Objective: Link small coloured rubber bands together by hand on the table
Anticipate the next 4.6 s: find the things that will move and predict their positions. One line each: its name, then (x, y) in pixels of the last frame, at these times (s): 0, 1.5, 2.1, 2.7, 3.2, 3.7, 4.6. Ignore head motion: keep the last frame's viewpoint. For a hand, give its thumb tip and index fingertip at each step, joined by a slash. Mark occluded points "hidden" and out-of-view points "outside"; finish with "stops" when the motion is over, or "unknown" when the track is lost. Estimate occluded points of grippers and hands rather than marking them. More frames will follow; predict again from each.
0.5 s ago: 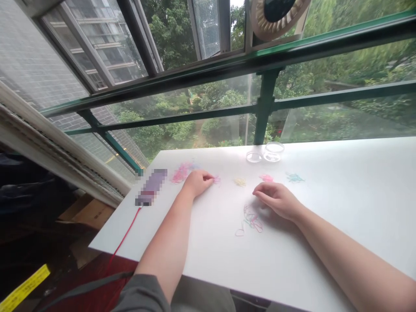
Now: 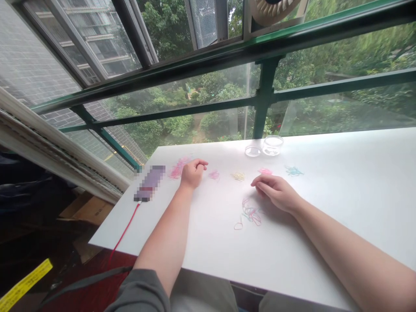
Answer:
left hand: (201, 167)/(207, 165) (211, 177)/(212, 177) (212, 176)/(213, 177) (216, 177)/(218, 178) (212, 173)/(213, 173) (227, 178)/(228, 178) (239, 193)/(239, 192)
right hand: (257, 184)/(253, 189) (256, 186)/(253, 188) (256, 185)/(253, 188) (256, 186)/(253, 188) (256, 186)/(253, 188) (253, 187)/(252, 190) (274, 173)/(272, 175)

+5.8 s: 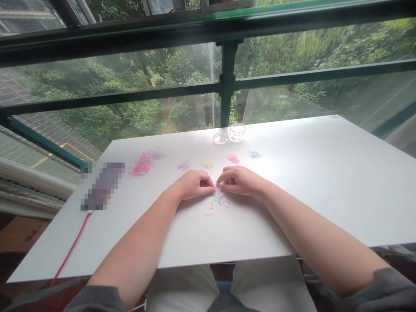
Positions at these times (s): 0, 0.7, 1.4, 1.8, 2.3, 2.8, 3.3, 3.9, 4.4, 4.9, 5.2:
small pink rubber band: hidden hidden (216, 182) (216, 180) (216, 180) (216, 181) (217, 180) (215, 176) (215, 174) (213, 171) (217, 176)
left hand: (214, 191)/(213, 191) (209, 176)/(214, 180) (215, 184)/(214, 185) (213, 182)/(211, 184) (213, 182)/(212, 184) (214, 182)/(212, 183) (215, 182)/(212, 184) (209, 178)/(204, 180) (205, 177)/(201, 178) (200, 171)/(197, 173) (212, 180)/(209, 181)
right hand: (224, 187)/(218, 186) (224, 183)/(222, 185) (222, 183)/(219, 184) (222, 180)/(221, 182) (221, 182)/(221, 183) (221, 182)/(220, 183) (222, 182)/(223, 183) (223, 177)/(227, 177) (227, 175)/(232, 175) (226, 179)/(230, 178) (224, 179)/(227, 179)

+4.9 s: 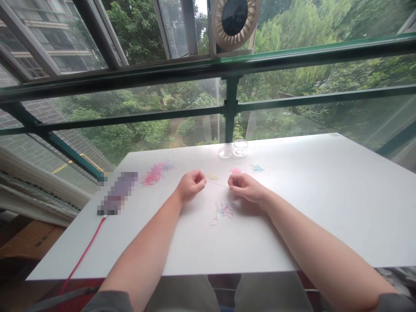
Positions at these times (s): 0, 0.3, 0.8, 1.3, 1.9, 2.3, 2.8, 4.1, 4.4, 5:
small pink rubber band: (218, 183) (222, 188) (221, 188) (221, 190) (221, 190) (241, 173) (241, 173) hidden hidden hidden
left hand: (206, 182)/(203, 184) (217, 191)/(214, 193) (216, 190)/(218, 191) (218, 192)/(216, 193) (217, 192)/(215, 193) (217, 193)/(216, 194) (217, 192)/(217, 193) (217, 194)/(217, 194) (217, 193)/(217, 195) (217, 198)/(219, 198)
right hand: (231, 191)/(234, 190) (229, 191)/(231, 191) (228, 190)/(229, 192) (227, 192)/(227, 192) (227, 192)/(227, 193) (244, 173)/(242, 175) (244, 172)/(242, 174) (250, 171)/(244, 165) stops

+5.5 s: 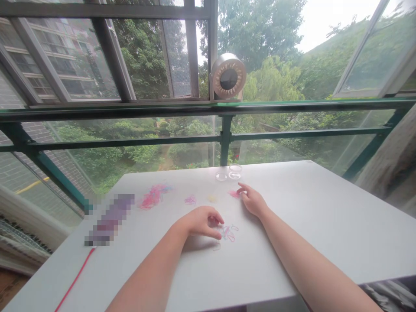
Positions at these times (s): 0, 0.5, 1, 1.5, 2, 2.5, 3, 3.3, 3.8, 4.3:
left hand: (220, 239)/(222, 225) (221, 236)/(223, 226) (219, 224)/(222, 222) (219, 227)/(220, 226) (219, 224)/(219, 224) (220, 220)/(219, 222) (219, 221)/(223, 223) (220, 212)/(220, 207) (221, 213)/(221, 211) (219, 208)/(221, 211)
right hand: (243, 194)/(237, 184) (236, 203)/(232, 205) (239, 229)/(233, 224) (239, 224)/(237, 225) (240, 218)/(237, 219) (239, 220)/(235, 219) (224, 202)/(222, 203) (225, 208)/(222, 208) stops

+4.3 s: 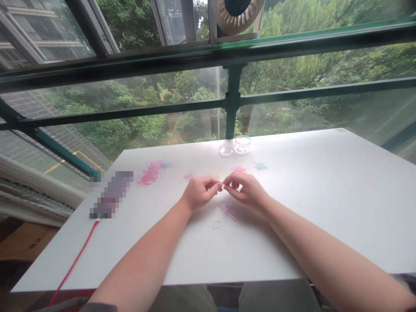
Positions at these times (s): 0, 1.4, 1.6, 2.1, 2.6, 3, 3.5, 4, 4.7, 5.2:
left hand: (220, 186)/(222, 189) (220, 188)/(220, 189) (221, 189)/(220, 189) (222, 190)/(221, 190) (222, 190)/(220, 189) (222, 189)/(221, 189) (219, 191)/(220, 192) (219, 191)/(219, 192) (219, 189)/(218, 191) (213, 199)/(219, 194)
right hand: (227, 188)/(226, 188) (234, 181)/(231, 182) (230, 186)/(228, 183) (227, 190)/(228, 188) (228, 187)/(229, 188) (227, 188)/(227, 189) (228, 188)/(228, 191) (226, 191)/(225, 189) (226, 188)/(224, 189) (238, 196)/(234, 196)

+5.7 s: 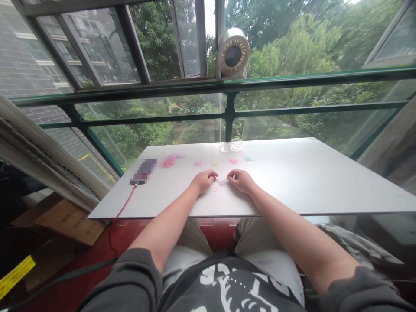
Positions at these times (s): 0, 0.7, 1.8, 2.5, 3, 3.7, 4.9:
small purple rubber band: hidden (225, 178) (222, 178) (208, 173) (197, 167) stops
left hand: (213, 178)/(218, 177) (224, 180)/(224, 179) (220, 178)/(221, 178) (206, 173)/(206, 174) (196, 169)/(196, 168) (194, 173)/(197, 171) (195, 168)/(195, 168)

